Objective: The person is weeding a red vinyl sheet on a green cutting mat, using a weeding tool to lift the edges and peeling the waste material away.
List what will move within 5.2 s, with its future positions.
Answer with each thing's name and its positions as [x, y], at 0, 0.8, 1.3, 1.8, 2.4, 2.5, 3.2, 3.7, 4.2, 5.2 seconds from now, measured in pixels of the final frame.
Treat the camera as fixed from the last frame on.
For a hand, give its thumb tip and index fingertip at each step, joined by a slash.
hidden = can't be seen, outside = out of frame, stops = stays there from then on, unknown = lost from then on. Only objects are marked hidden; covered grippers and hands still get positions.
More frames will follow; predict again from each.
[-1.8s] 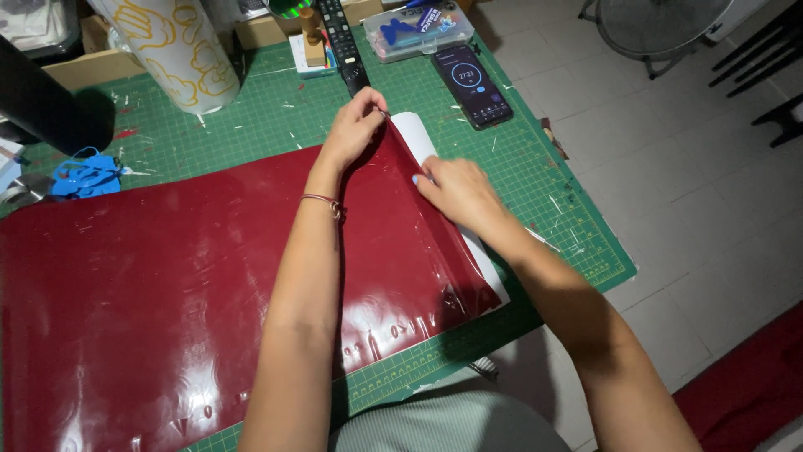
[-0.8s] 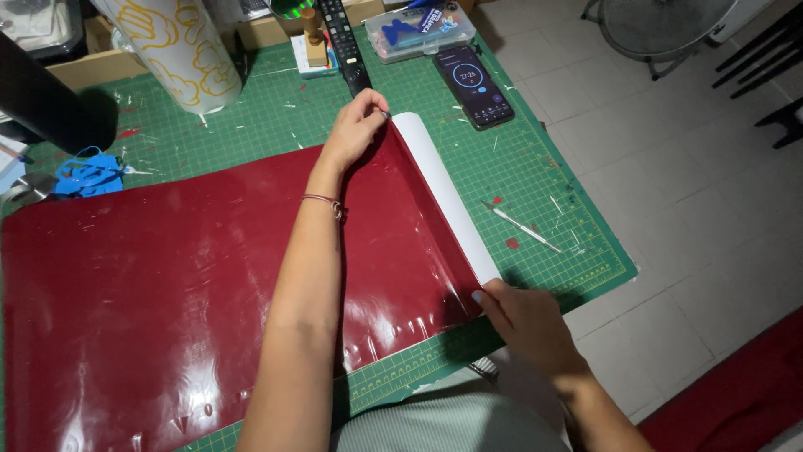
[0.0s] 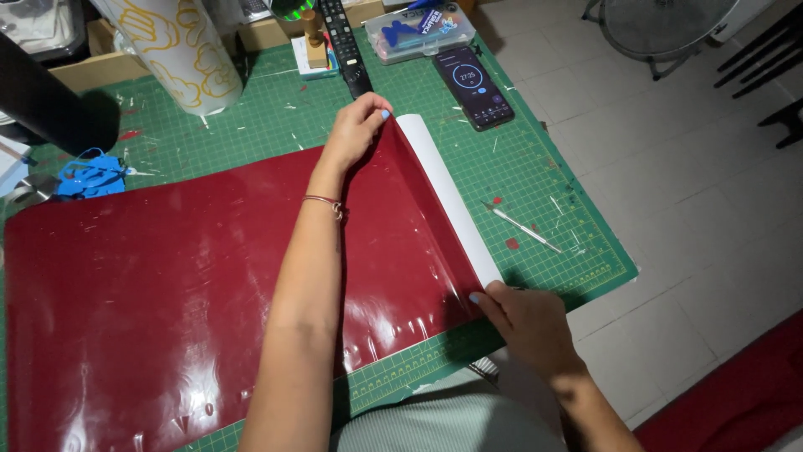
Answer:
red vinyl sheet with white backing: [238, 289] [237, 294] [246, 289] [253, 286] [260, 280] [257, 283] [268, 281] [268, 275] [263, 276] [295, 265]
silver craft knife (weeding tool): [522, 227] [522, 227] [522, 227] [519, 221] [530, 195] [534, 198] [453, 177] [441, 178] [448, 173] [465, 173]
left hand: [382, 112]/[390, 114] [365, 89]/[372, 87] [412, 179]/[382, 158] [400, 200]/[385, 159] [396, 200]/[388, 158] [397, 199]/[389, 158] [421, 195]/[412, 156] [417, 198]/[412, 162] [416, 202]/[404, 161] [407, 209]/[410, 177]
right hand: [479, 296]/[491, 311] [462, 306]/[466, 312] [440, 332]/[449, 304] [518, 243]/[524, 225] [545, 211]/[544, 210] [526, 201]/[536, 201] [439, 162]/[429, 150] [431, 173]/[424, 159] [438, 169]/[430, 147] [448, 162]/[449, 164]

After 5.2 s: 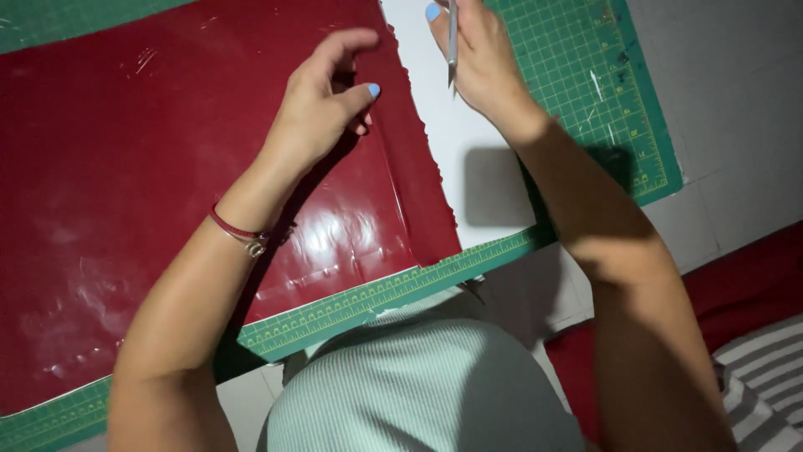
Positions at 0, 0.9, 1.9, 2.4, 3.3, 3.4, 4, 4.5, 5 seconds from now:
silver craft knife (weeding tool): [453, 31] [480, 30] [489, 48] [447, 19] [444, 35] [440, 36] [441, 30] [449, 15] [439, 17]
left hand: [369, 90]/[372, 35] [374, 107]/[370, 43] [370, 105]/[371, 39] [370, 110]/[375, 66] [371, 108]/[385, 76] [375, 107]/[386, 75] [379, 108]/[388, 77] [376, 109]/[385, 74] [375, 113]/[369, 53]
right hand: [436, 8]/[438, 12] outside outside/[474, 14] outside/[453, 8] outside/[456, 18] outside/[453, 18] outside/[452, 15] outside/[457, 1] [427, 29]/[409, 15]

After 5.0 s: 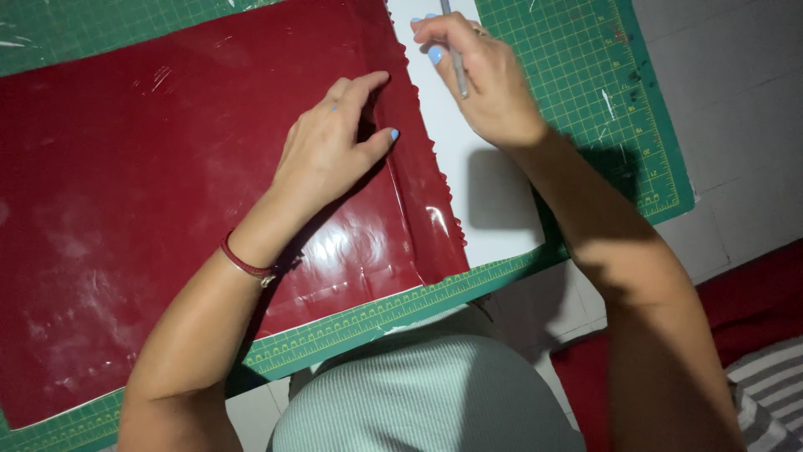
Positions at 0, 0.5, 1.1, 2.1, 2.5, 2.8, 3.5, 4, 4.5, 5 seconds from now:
red vinyl sheet with white backing: [216, 191] [215, 192] [214, 191] [212, 194] [212, 193] [210, 193] [221, 192] [228, 194] [241, 190] [245, 188]
silver craft knife (weeding tool): [453, 44] [445, 44] [444, 49] [443, 33] [446, 33] [449, 42] [456, 49] [505, 143] [493, 178] [495, 180]
left hand: [386, 133]/[381, 75] [386, 134]/[372, 70] [389, 133]/[376, 70] [390, 132]/[378, 68] [390, 134]/[378, 69] [385, 132]/[378, 68] [388, 134]/[377, 68] [396, 152]/[385, 67] [393, 148]/[403, 92] [388, 148]/[400, 88]
right hand: [439, 53]/[422, 40] [442, 76]/[420, 49] [444, 65]/[414, 50] [415, 63]/[418, 35] [419, 64]/[420, 35] [424, 95]/[421, 42] [430, 88]/[428, 38] [489, 165]/[468, 151] [465, 209]/[467, 180] [466, 207]/[468, 189]

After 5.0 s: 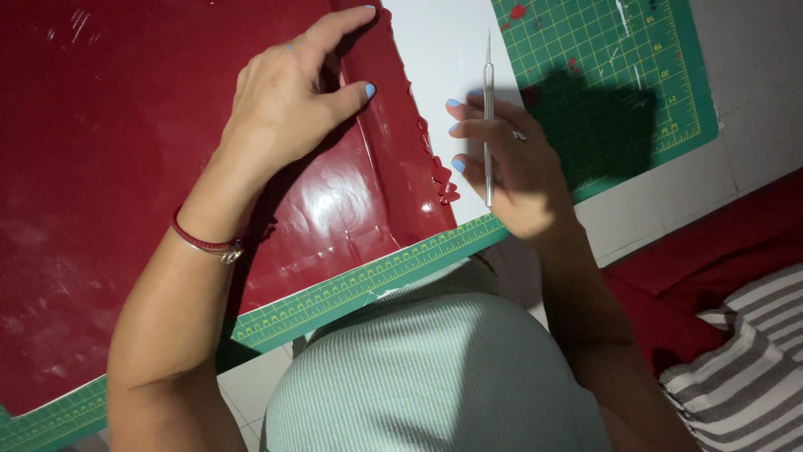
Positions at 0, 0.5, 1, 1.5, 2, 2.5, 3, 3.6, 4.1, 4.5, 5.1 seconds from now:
red vinyl sheet with white backing: [194, 153] [189, 153] [185, 157] [182, 159] [182, 158] [177, 159] [175, 160] [171, 160] stops
silver craft knife (weeding tool): [488, 122] [487, 121] [485, 109] [482, 97] [482, 96] [483, 97] [459, 107] [468, 105] [462, 111] [455, 112] [515, 144]
left hand: [360, 91]/[367, 12] [355, 92]/[356, 5] [365, 95]/[362, 7] [366, 95]/[363, 7] [358, 91]/outside [355, 97]/outside [373, 93]/outside [376, 87]/outside [365, 87]/outside [367, 89]/outside [375, 92]/[356, 1]
right hand: [457, 156]/[457, 134] [452, 162]/[457, 133] [440, 153]/[451, 124] [447, 137]/[451, 110] [441, 134]/[449, 110] [446, 137]/[448, 112] [436, 120]/[437, 117] [431, 138]/[428, 130] [428, 133]/[423, 127] [428, 116]/[447, 100] [501, 141]/[476, 127]

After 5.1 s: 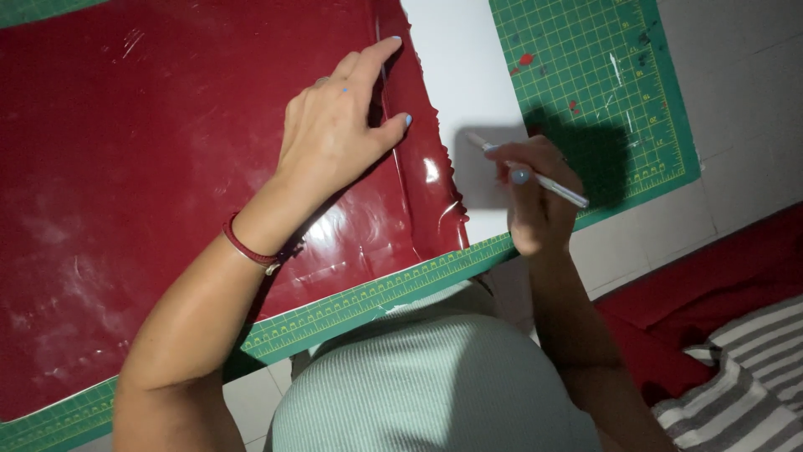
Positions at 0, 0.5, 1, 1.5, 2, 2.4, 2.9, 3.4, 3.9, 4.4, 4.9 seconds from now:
red vinyl sheet with white backing: [207, 172] [208, 171] [210, 171] [211, 169] [211, 169] [212, 171] [212, 167] [211, 165] [213, 166] [217, 168] [222, 165]
silver craft knife (weeding tool): [527, 172] [507, 173] [502, 174] [491, 165] [489, 170] [500, 166] [502, 163] [504, 162] [504, 162] [506, 154] [501, 166]
left hand: [399, 120]/[390, 42] [398, 118]/[391, 41] [399, 120]/[394, 39] [394, 118]/[392, 41] [391, 118]/[392, 42] [389, 122]/[384, 34] [390, 127]/[368, 34] [388, 131]/[360, 36] [386, 99]/[367, 49] [366, 93]/[371, 60] [363, 93]/[368, 55]
right hand: [514, 169]/[492, 155] [498, 172]/[480, 167] [495, 172]/[477, 170] [486, 168]/[473, 154] [486, 171]/[473, 163] [493, 167]/[478, 160] [496, 165]/[482, 155] [497, 164]/[483, 151] [499, 165]/[484, 152] [503, 165]/[486, 147] [486, 168]/[481, 166]

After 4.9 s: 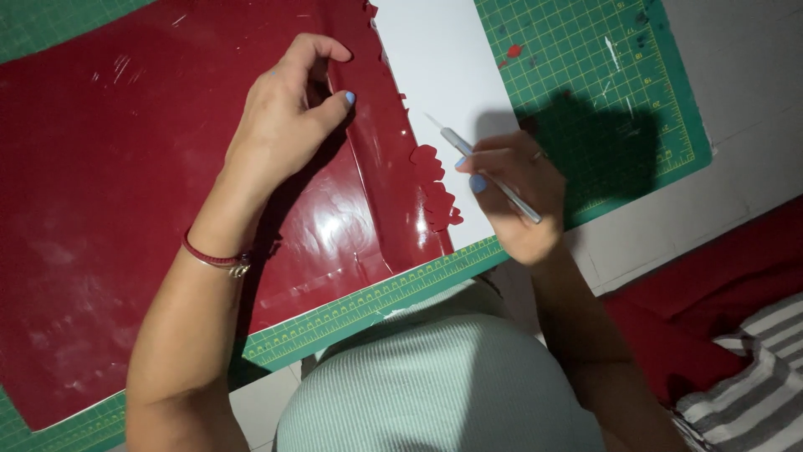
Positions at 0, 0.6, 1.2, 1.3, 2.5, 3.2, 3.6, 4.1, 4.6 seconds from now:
silver craft knife (weeding tool): [484, 168] [480, 187] [478, 185] [478, 185] [475, 185] [478, 187] [476, 186] [476, 184] [470, 180]
left hand: [341, 102]/[343, 62] [349, 108]/[347, 65] [372, 115]/[361, 65] [376, 117]/[364, 66] [387, 125]/[380, 73] [379, 126]/[380, 73] stops
right hand: [469, 171]/[463, 169] [465, 177]/[458, 183] [468, 175]/[458, 183] [462, 174]/[458, 182] [461, 177]/[456, 182] [469, 175]/[458, 184] [473, 175]/[457, 185] [470, 174]/[455, 183] [472, 171]/[453, 176]

